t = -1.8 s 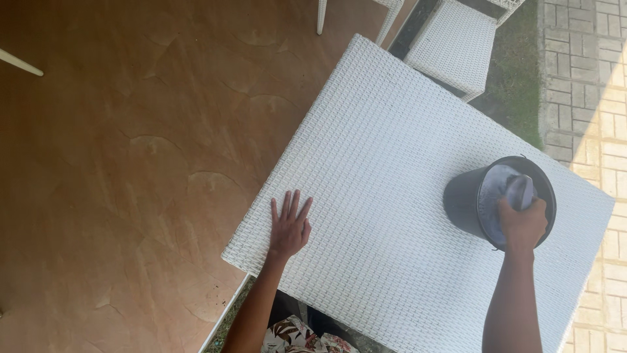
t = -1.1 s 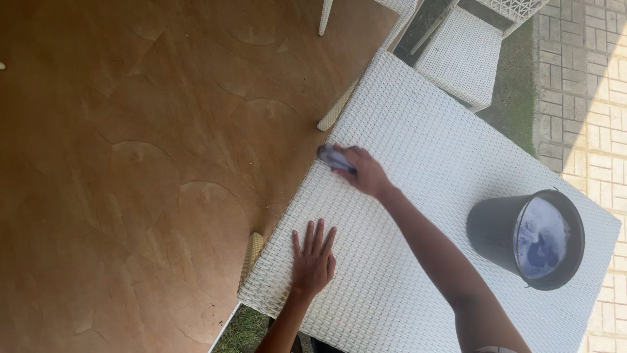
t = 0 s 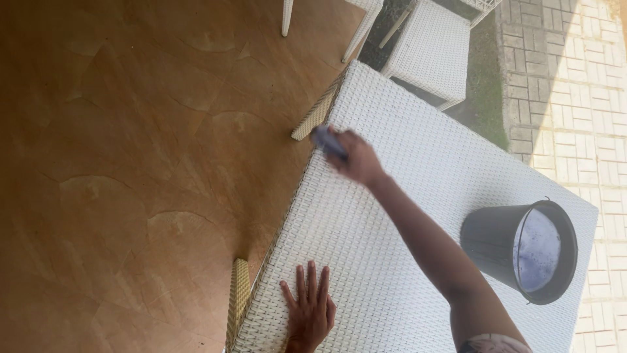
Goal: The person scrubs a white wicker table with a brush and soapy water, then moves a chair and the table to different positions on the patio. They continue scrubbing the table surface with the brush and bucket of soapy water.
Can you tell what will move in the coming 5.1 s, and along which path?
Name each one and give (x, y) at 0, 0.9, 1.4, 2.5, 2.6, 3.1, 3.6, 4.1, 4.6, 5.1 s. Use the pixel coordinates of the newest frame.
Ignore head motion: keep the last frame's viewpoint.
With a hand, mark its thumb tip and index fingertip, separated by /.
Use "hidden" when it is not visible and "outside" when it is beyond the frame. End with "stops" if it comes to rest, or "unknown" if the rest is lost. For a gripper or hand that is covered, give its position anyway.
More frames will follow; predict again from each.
gray-purple scrub brush: (329, 143) (367, 180) (359, 164) (334, 247) (369, 215) (403, 271) (534, 252) (474, 277) (275, 322) (268, 287)
left hand: (330, 297)/(323, 269) (335, 295)/(328, 267) (334, 296)/(330, 269) (335, 296)/(332, 269) (335, 295)/(333, 269) (336, 294)/(339, 270) (338, 302)/(335, 278) (319, 305)/(326, 283) (235, 300)/(245, 289) (254, 309)/(257, 285)
right hand: (330, 156)/(325, 138) (366, 194)/(368, 174) (360, 180)/(364, 154) (337, 257)/(338, 229) (367, 229)/(372, 205) (397, 286)/(409, 257) (523, 261)/(548, 250) (473, 288)/(488, 272) (271, 341)/(287, 306) (262, 302)/(287, 277)

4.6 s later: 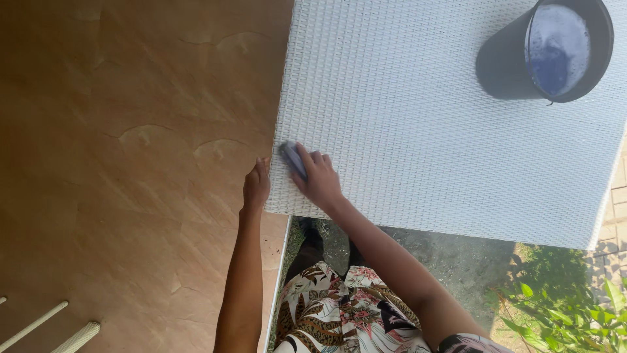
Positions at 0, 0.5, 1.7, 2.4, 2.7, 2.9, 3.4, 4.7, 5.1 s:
gray-purple scrub brush: (293, 160) (282, 136) (290, 178) (319, 193) (407, 189) (341, 188) (415, 160) (469, 212) (549, 237)
left hand: (261, 156)/(269, 153) (274, 154)/(275, 141) (276, 153)/(275, 139) (269, 157)/(277, 148) (302, 162)/(289, 140) (314, 161)/(309, 137) (329, 158)/(322, 134) (343, 152)/(343, 128) (341, 152)/(340, 128)
right hand: (294, 176)/(300, 144) (280, 149)/(296, 125) (285, 195)/(300, 171) (314, 206)/(328, 181) (398, 192)/(413, 186) (338, 201)/(354, 179) (407, 169)/(429, 157) (461, 218)/(483, 211) (524, 231)/(546, 232)

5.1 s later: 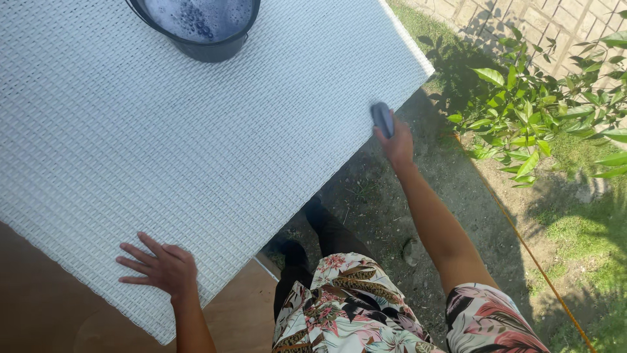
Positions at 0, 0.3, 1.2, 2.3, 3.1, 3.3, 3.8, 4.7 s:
gray-purple scrub brush: (382, 120) (310, 181) (299, 104) (242, 130) (182, 135) (126, 192) (260, 116) (248, 209)
left hand: (166, 246)/(138, 234) (173, 233)/(141, 229) (174, 233)/(151, 222) (176, 224)/(154, 215) (176, 227)/(150, 219) (177, 226)/(153, 216) (176, 224)/(151, 215) (177, 231)/(156, 221)
right hand: (363, 135)/(378, 117) (311, 196)/(310, 172) (298, 114)/(303, 90) (241, 142)/(244, 115) (177, 148)/(184, 120) (138, 202)/(126, 172) (256, 130)/(265, 104) (263, 217)/(245, 198)

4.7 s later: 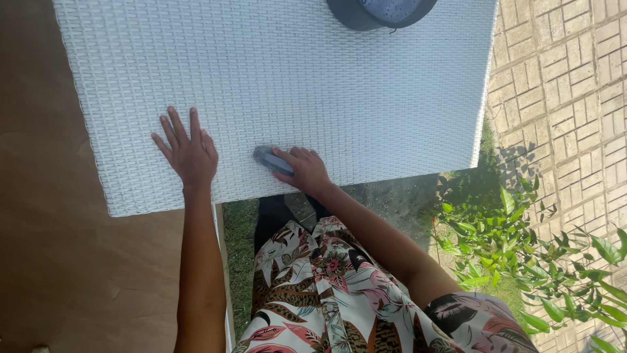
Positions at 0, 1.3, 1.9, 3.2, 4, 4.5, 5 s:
gray-purple scrub brush: (273, 161) (251, 175) (260, 186) outside (299, 177) (290, 167) (388, 164)
left hand: (202, 131)/(192, 109) (185, 174)/(166, 163) (187, 172)/(160, 162) (186, 172)/(168, 159) (172, 180)/(155, 169) (206, 172)/(180, 156) (202, 175)/(186, 154)
right hand: (279, 176)/(278, 150) (264, 185)/(251, 164) (267, 194)/(251, 174) outside (301, 189)/(301, 168) (283, 177)/(295, 156) (378, 171)/(400, 157)

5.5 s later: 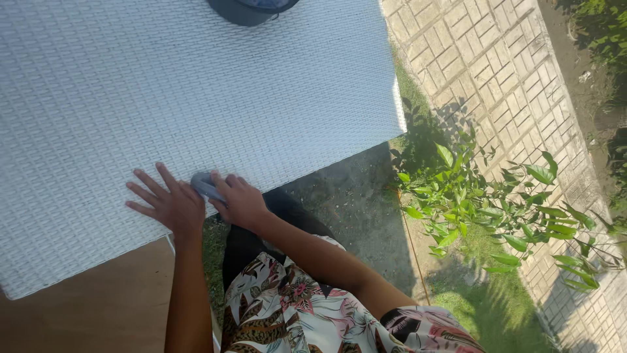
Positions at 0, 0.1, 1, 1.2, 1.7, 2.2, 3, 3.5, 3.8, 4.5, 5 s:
gray-purple scrub brush: (208, 186) (233, 173) (325, 122) (401, 101) (249, 134) (302, 82) (324, 48) (128, 145) (142, 161) (140, 194) (131, 225)
black plastic bucket: (251, 8) (251, 8) (251, 8) (251, 8) (251, 8) (251, 8) (251, 8) (251, 8) (251, 8) outside outside
left hand: (181, 180)/(158, 163) (183, 184)/(162, 165) (182, 184)/(164, 163) (183, 184)/(163, 164) (186, 180)/(165, 161) (186, 177)/(168, 158) (189, 175)/(170, 155) (184, 180)/(164, 165) (153, 197)/(147, 184) (136, 193)/(140, 193) (120, 231)/(123, 230)
right hand: (213, 204)/(213, 172) (233, 188)/(237, 158) (320, 132)/(334, 113) (383, 103)/(400, 98) (251, 149)/(254, 122) (295, 91)/(309, 71) (311, 59)/(330, 40) (138, 159)/(128, 124) (138, 169)/(138, 153) outside outside

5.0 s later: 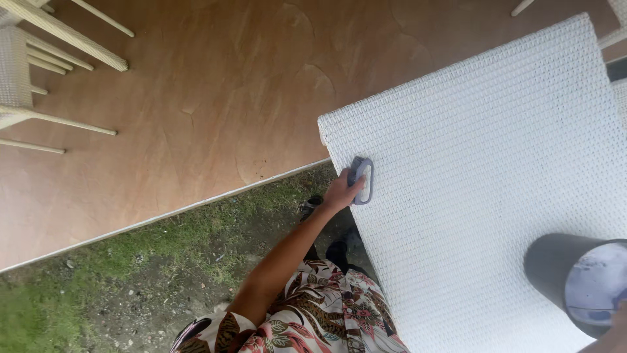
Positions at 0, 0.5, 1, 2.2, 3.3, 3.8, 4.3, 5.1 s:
gray-purple scrub brush: (362, 180) (361, 171) (356, 138) (353, 142) hidden hidden hidden hidden
black plastic bucket: (583, 279) (562, 241) (435, 130) (413, 119) hidden hidden hidden hidden
left hand: (362, 177)/(353, 172) (365, 166)/(345, 165) (363, 139)/(333, 129) (345, 151)/(334, 146) (106, 155)/(118, 164) outside/(21, 202) (19, 244)/(45, 242) outside
right hand: outside outside (504, 108)/(484, 127) (479, 136)/(480, 146) (160, 74)/(174, 83) outside/(1, 54) outside outside

